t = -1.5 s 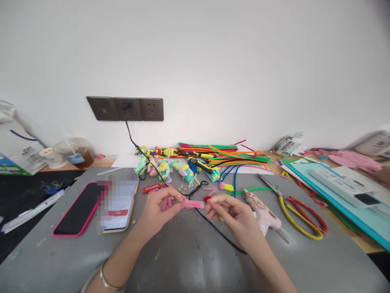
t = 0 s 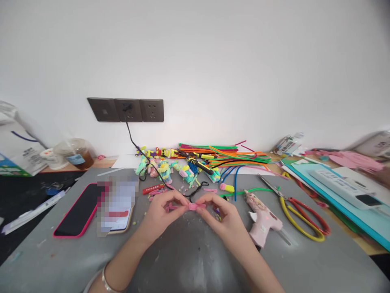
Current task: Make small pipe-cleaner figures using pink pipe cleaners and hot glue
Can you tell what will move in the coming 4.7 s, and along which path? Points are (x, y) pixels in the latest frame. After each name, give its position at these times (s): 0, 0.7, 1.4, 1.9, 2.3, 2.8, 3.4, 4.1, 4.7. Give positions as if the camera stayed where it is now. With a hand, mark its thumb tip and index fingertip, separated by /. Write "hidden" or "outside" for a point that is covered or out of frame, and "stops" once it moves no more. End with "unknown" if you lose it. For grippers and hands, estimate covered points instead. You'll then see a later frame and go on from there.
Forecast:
pink pipe-cleaner bundle: (195, 207) (194, 204) (195, 206) (196, 209) (197, 211) (198, 209) (194, 206) (192, 203) (191, 199)
pink hot glue gun: (264, 218) (264, 218) (264, 218) (264, 218) (264, 218) (264, 218) (264, 218) (264, 218) (281, 204)
left hand: (187, 206)/(188, 207) (186, 202)/(188, 201) (188, 205)/(190, 206) (187, 211)/(191, 211) (188, 213)/(191, 213) (190, 211)/(190, 205) (185, 205)/(186, 207) (182, 200)/(185, 204) (181, 199)/(183, 201)
right hand: (198, 206)/(196, 206) (203, 207)/(202, 201) (203, 207)/(202, 208) (205, 208)/(205, 210) (205, 211)/(205, 212) (206, 207)/(209, 211) (238, 204)/(232, 204) (257, 229)/(253, 224) (279, 231)/(286, 218)

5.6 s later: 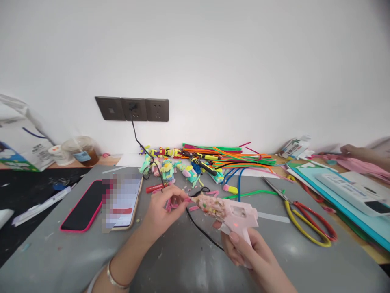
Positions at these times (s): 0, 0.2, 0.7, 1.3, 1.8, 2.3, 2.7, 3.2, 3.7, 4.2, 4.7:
pink pipe-cleaner bundle: (191, 199) (191, 200) (192, 200) (193, 197) (189, 193) (176, 181) (184, 187) (187, 191) (195, 201) (194, 204) (193, 205)
pink hot glue gun: (233, 216) (231, 217) (233, 216) (242, 215) (266, 212) (271, 220) stops
short pink pipe-cleaner piece: (194, 208) (194, 208) (194, 208) (194, 208) (194, 208) (194, 208) (197, 207) (202, 197) (201, 196) (194, 201) (188, 203)
left hand: (186, 199)/(187, 203) (185, 199)/(186, 201) (185, 198)/(186, 202) (183, 197)/(184, 200) (178, 193)/(179, 196) (168, 184)/(167, 185) (174, 189)/(174, 190) (178, 192)/(180, 194) (187, 199)/(187, 201) stops
right hand: (230, 228)/(222, 246) (228, 228)/(216, 240) (229, 227)/(223, 244) (236, 225)/(232, 246) (261, 222)/(261, 249) (279, 245)/(271, 236) (207, 208)/(199, 207) (200, 194)/(202, 199) (202, 191)/(205, 198) (198, 196)/(200, 204) (194, 199)/(198, 208)

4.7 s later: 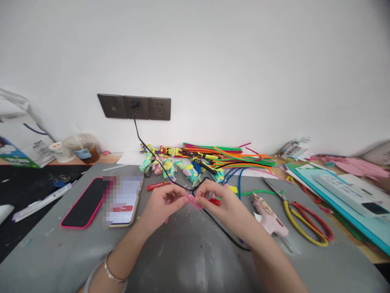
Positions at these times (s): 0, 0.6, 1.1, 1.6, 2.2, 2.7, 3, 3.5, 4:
pink pipe-cleaner bundle: (194, 203) (192, 200) (191, 197) (197, 210) (199, 204) (197, 205) (198, 205) (199, 203) (199, 210)
left hand: (189, 197)/(187, 201) (189, 198)/(187, 201) (184, 194)/(181, 197) (186, 210)/(187, 208) (194, 211)/(191, 195) (194, 209)/(194, 199) (194, 207)/(199, 199) (190, 203)/(200, 195) (196, 214)/(198, 202)
right hand: (195, 197)/(199, 206) (193, 198)/(197, 206) (206, 192)/(200, 188) (201, 214)/(200, 207) (202, 206)/(204, 205) (200, 209)/(200, 202) (202, 209)/(204, 204) (207, 204)/(208, 205) (205, 205)/(205, 212)

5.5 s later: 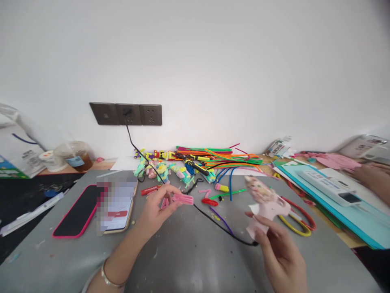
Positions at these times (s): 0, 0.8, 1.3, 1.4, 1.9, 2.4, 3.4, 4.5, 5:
pink pipe-cleaner bundle: (184, 199) (180, 199) (178, 200) (178, 200) (181, 199) (178, 200) (181, 199) (166, 183) (166, 183)
pink hot glue gun: (267, 206) (221, 212) (217, 210) (218, 210) (226, 210) (219, 212) (229, 213) (253, 212) (253, 212)
left hand: (178, 200)/(180, 197) (181, 202)/(181, 198) (182, 202)/(182, 199) (181, 202)/(181, 199) (181, 201)/(179, 198) (182, 202)/(181, 199) (181, 202)/(179, 199) (163, 185)/(161, 183) (164, 183)/(163, 183)
right hand: (256, 229)/(256, 220) (224, 219)/(212, 237) (219, 219)/(207, 234) (220, 218)/(208, 233) (226, 216)/(218, 235) (220, 220)/(212, 240) (229, 222)/(222, 247) (262, 243)/(262, 242) (165, 218)/(161, 217)

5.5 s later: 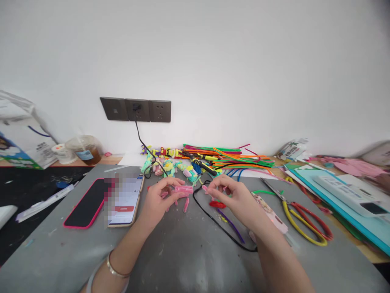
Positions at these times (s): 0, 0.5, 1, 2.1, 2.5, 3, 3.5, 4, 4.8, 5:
pink pipe-cleaner bundle: (184, 190) (191, 199) (191, 202) (191, 203) (192, 204) stops
short pink pipe-cleaner piece: (206, 190) (194, 193) (190, 197) (190, 198) (192, 199) hidden hidden hidden hidden hidden
left hand: (182, 190)/(180, 190) (189, 200)/(188, 196) (190, 202)/(187, 199) (190, 204)/(184, 192) (189, 201)/(188, 191) (189, 203)/(189, 193) (193, 204)/(189, 201) (192, 204)/(188, 202) (187, 205)/(191, 206) (187, 207)/(192, 207)
right hand: (206, 188)/(211, 196) (197, 192)/(199, 198) (191, 194)/(197, 205) (192, 196)/(197, 207) (191, 195)/(197, 207) (193, 196)/(197, 207) (193, 196)/(197, 206) (204, 183)/(200, 190) (255, 230)/(251, 230) (262, 230)/(259, 227)

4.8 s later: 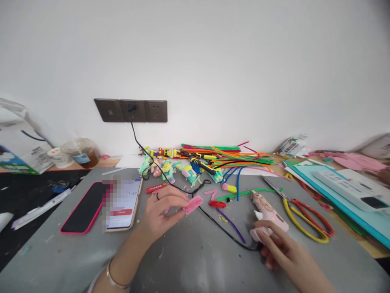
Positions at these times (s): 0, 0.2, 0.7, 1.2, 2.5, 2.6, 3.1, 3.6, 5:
pink pipe-cleaner bundle: (193, 205) (193, 205) (185, 190) (188, 193) (192, 198) (191, 197) (186, 191) (187, 191) (196, 203)
pink hot glue gun: (269, 216) (275, 215) (276, 194) (246, 189) (223, 190) (227, 188) (242, 183) (246, 187) (221, 195)
left hand: (185, 208)/(189, 209) (185, 209)/(190, 209) (183, 192)/(179, 191) (185, 192)/(181, 194) (191, 199)/(182, 201) (190, 198)/(181, 201) (187, 193)/(178, 197) (187, 192)/(178, 197) (197, 205)/(185, 209)
right hand: (256, 230)/(252, 229) (263, 229)/(260, 226) (271, 221)/(280, 212) (213, 203)/(215, 212) (195, 204)/(196, 192) (199, 202)/(199, 189) (220, 193)/(216, 191) (222, 195)/(226, 209) (198, 208)/(204, 210)

